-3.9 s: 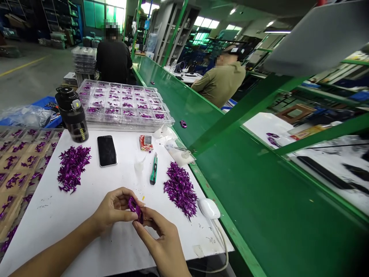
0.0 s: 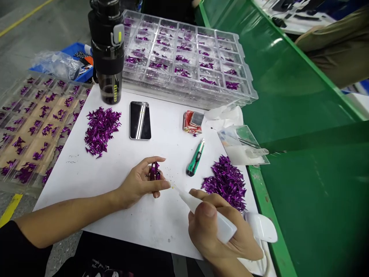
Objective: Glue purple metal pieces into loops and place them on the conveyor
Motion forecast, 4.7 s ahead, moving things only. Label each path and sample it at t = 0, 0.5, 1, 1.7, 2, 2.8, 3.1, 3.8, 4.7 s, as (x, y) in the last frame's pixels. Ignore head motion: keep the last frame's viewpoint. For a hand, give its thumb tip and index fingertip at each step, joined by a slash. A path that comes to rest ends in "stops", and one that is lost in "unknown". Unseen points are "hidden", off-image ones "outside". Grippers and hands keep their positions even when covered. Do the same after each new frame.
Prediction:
purple metal toy car shell: (155, 172) (154, 172) (154, 177) (157, 190) (155, 188) (152, 176) (151, 176) (151, 185) outside
translucent white glue bottle: (210, 218) (205, 175) (203, 149) (174, 151) stops
small purple metal piece: hidden hidden hidden hidden (228, 179) (158, 169) hidden hidden hidden
left hand: (172, 184)/(164, 160) (171, 182)/(165, 161) (168, 180)/(164, 162) (170, 189)/(167, 172) (173, 191)/(164, 168) (155, 161)/(156, 160) (157, 161)/(155, 163) (161, 174)/(166, 172) outside/(160, 272)

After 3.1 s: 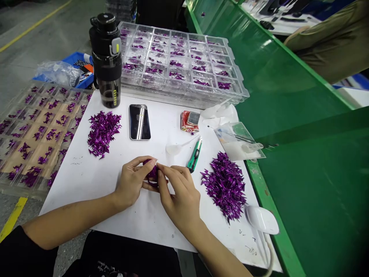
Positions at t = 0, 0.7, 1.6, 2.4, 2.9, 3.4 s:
purple metal toy car shell: (152, 172) (154, 179) (157, 275) (152, 254) (150, 254) (155, 273)
left hand: (157, 158)/(155, 161) (162, 171)/(166, 169) outside/(166, 268) (171, 276)/(173, 257) (174, 274)/(166, 263) outside/(168, 229)
right hand: (161, 174)/(155, 166) (153, 174)/(154, 173) outside/(154, 255) (144, 197)/(145, 207) (144, 196)/(148, 210) (180, 196)/(177, 205)

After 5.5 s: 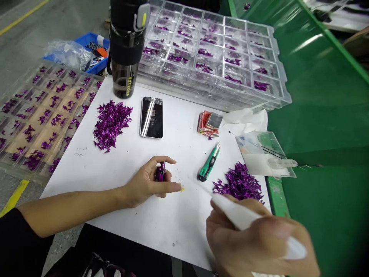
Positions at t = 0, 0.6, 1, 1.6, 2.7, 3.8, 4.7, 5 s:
purple metal toy car shell: (161, 173) (163, 180) (160, 184) (158, 180) (161, 174) (161, 175) (163, 177) (165, 184)
translucent white glue bottle: (254, 223) (191, 145) stops
small purple metal piece: hidden hidden hidden (142, 129) (185, 166) (164, 174) hidden hidden
left hand: (184, 191)/(175, 165) (183, 186)/(172, 170) (186, 195)/(175, 183) (178, 182)/(174, 170) (179, 189)/(171, 163) (169, 183)/(174, 165) (174, 192)/(171, 154) (175, 194)/(177, 177)
right hand: (278, 199)/(255, 214) (170, 150)/(177, 157) (124, 133)/(123, 132) (146, 135)/(146, 133) (184, 173)/(183, 165) (166, 180)/(165, 171) (165, 181)/(163, 166) (202, 189)/(195, 176)

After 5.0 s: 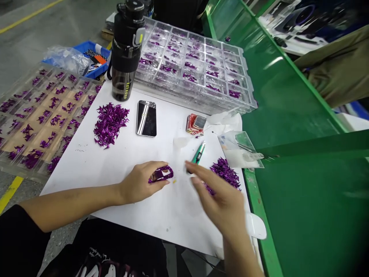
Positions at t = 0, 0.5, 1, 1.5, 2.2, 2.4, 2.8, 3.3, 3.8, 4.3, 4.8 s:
purple metal toy car shell: (161, 175) (159, 174) (161, 175) (161, 174) (159, 171) (158, 171) (159, 175) (162, 178) (166, 183) (170, 187) hidden
thin metal needle tool: hidden (269, 154) (232, 160) (178, 168) (177, 166) (192, 165) hidden hidden hidden hidden hidden
left hand: (169, 183)/(171, 168) (155, 180)/(157, 177) (154, 181)/(157, 179) (157, 181)/(159, 177) (161, 180)/(160, 171) (161, 181)/(160, 171) (162, 181)/(162, 175) (174, 237)/(161, 244) (170, 252)/(167, 261) (181, 193)/(168, 180) (176, 225)/(170, 223)
right hand: (192, 176)/(186, 165) (264, 153)/(272, 151) (269, 161)/(272, 147) (188, 163)/(192, 153) (190, 165)/(198, 157) (225, 168)/(241, 159) (343, 155)/(347, 153) (192, 197)/(173, 190) (175, 197)/(175, 207) (177, 204)/(174, 193) unknown

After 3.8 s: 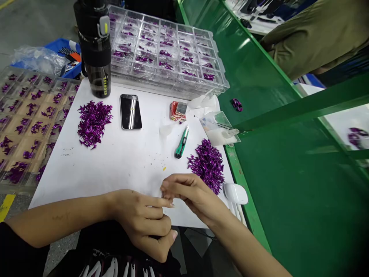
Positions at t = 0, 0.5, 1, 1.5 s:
left hand: (164, 234)/(161, 243) (167, 178)/(155, 168) (168, 209)/(161, 208) (159, 258)/(134, 258)
right hand: (162, 183)/(164, 193) (166, 189)/(164, 180) unknown

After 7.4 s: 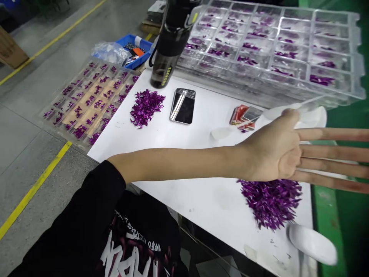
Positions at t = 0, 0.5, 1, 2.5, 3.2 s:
purple metal toy car shell: hidden hidden (253, 180) (199, 148) (197, 148)

